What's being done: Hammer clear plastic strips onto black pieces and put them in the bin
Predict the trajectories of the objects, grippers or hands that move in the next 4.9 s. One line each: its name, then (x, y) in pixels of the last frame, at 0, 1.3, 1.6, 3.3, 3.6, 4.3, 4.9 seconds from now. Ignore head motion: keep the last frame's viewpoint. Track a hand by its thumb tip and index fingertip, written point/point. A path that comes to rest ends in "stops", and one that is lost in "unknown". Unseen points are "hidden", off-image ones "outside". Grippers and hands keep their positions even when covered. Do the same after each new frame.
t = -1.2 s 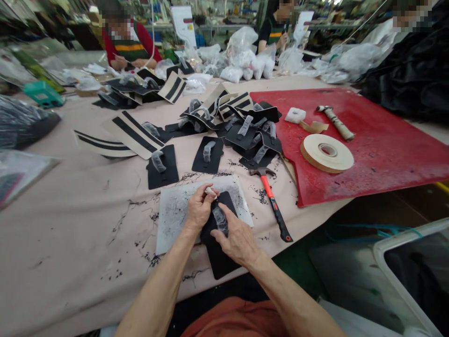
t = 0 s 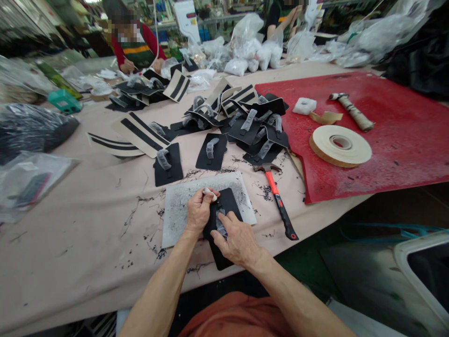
orange-handled claw hammer: (277, 196) (266, 169) (254, 199) hidden (280, 187) stops
small white-wrapped punch tool: (210, 194) (216, 194) (220, 198) (177, 207) (178, 205) (181, 203) (189, 199)
black piece with clear strip: (224, 227) (225, 233) (227, 235) hidden outside hidden hidden
black piece with clear strip: (168, 164) (168, 164) (168, 164) (168, 164) (168, 164) (176, 160) (230, 209)
left hand: (212, 192)/(213, 191) (221, 197)/(224, 196) (221, 198)/(225, 198) (183, 204)/(183, 208) unknown
right hand: (213, 232)/(217, 216) (260, 193)/(266, 201) (256, 203)/(265, 211) unknown

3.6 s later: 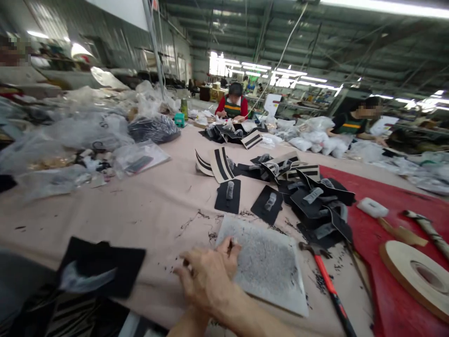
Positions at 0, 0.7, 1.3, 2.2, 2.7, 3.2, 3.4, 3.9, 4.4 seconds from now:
orange-handled claw hammer: (330, 286) (330, 286) (330, 286) (330, 286) (330, 286) (334, 292) (337, 263) (319, 274) (325, 270)
small white-wrapped punch tool: (230, 242) (232, 241) (240, 241) (277, 236) (282, 239) (282, 243) (283, 242) (281, 246) (282, 242)
black piece with clear strip: (228, 196) (232, 194) (271, 278) (270, 281) (277, 280) (276, 285) stops
right hand: (188, 250)/(191, 240) (224, 184)/(227, 174) (277, 292)/(280, 266) (282, 282)/(277, 266) (294, 277)/(288, 265) (339, 286)/(339, 293) (351, 277)/(349, 290) (346, 278)/(346, 290) (335, 281)/(340, 292)

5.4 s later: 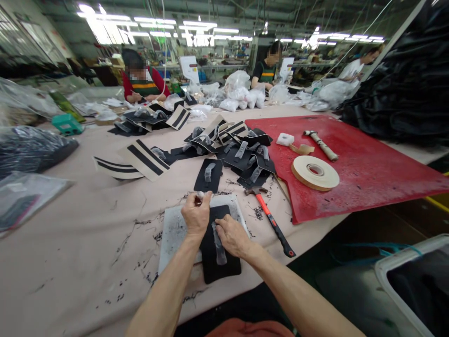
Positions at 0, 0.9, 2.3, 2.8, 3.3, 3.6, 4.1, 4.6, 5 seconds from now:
orange-handled claw hammer: (268, 214) (268, 214) (268, 214) (268, 216) (257, 207) (272, 189) (251, 220) (271, 211) (271, 211)
small white-wrapped punch tool: (199, 198) (193, 211) (218, 208) (219, 210) (219, 209) (219, 209) (221, 214) (220, 209) (219, 210)
left hand: (207, 193)/(203, 202) (200, 209)/(200, 209) (222, 211)/(224, 211) (222, 212)/(224, 211) (220, 213)/(224, 213) (221, 213)/(224, 212) (221, 213)/(225, 214) (223, 212)/(225, 212) (227, 202)/(221, 208)
right hand: (220, 227)/(215, 224) (217, 228)/(220, 217) (240, 217)/(242, 211) (268, 221)/(269, 218) (253, 213)/(259, 220) (259, 203)/(261, 211) (251, 221)/(257, 226) (241, 223)/(236, 210) (225, 227)/(221, 221)

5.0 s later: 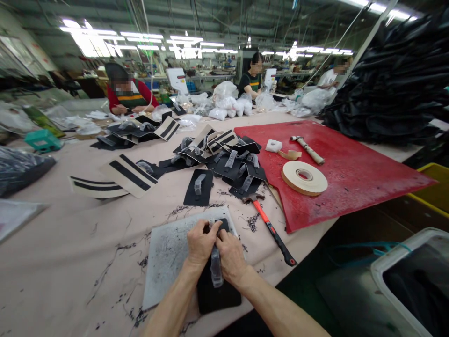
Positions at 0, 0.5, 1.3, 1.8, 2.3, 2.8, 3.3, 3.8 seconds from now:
small white-wrapped punch tool: (208, 227) (149, 265) (159, 247) (161, 245) (166, 246) (194, 230) (198, 229) (200, 230)
black piece with clear strip: (199, 187) (199, 187) (194, 188) (203, 208) (211, 266) (211, 266) (212, 264) (213, 268)
left hand: (217, 217)/(211, 224) (156, 255)/(159, 260) (163, 246)/(166, 245) (165, 243)/(168, 243) (171, 241)/(173, 240) (194, 227)/(198, 227) (198, 227)/(202, 227) (204, 231)/(206, 231)

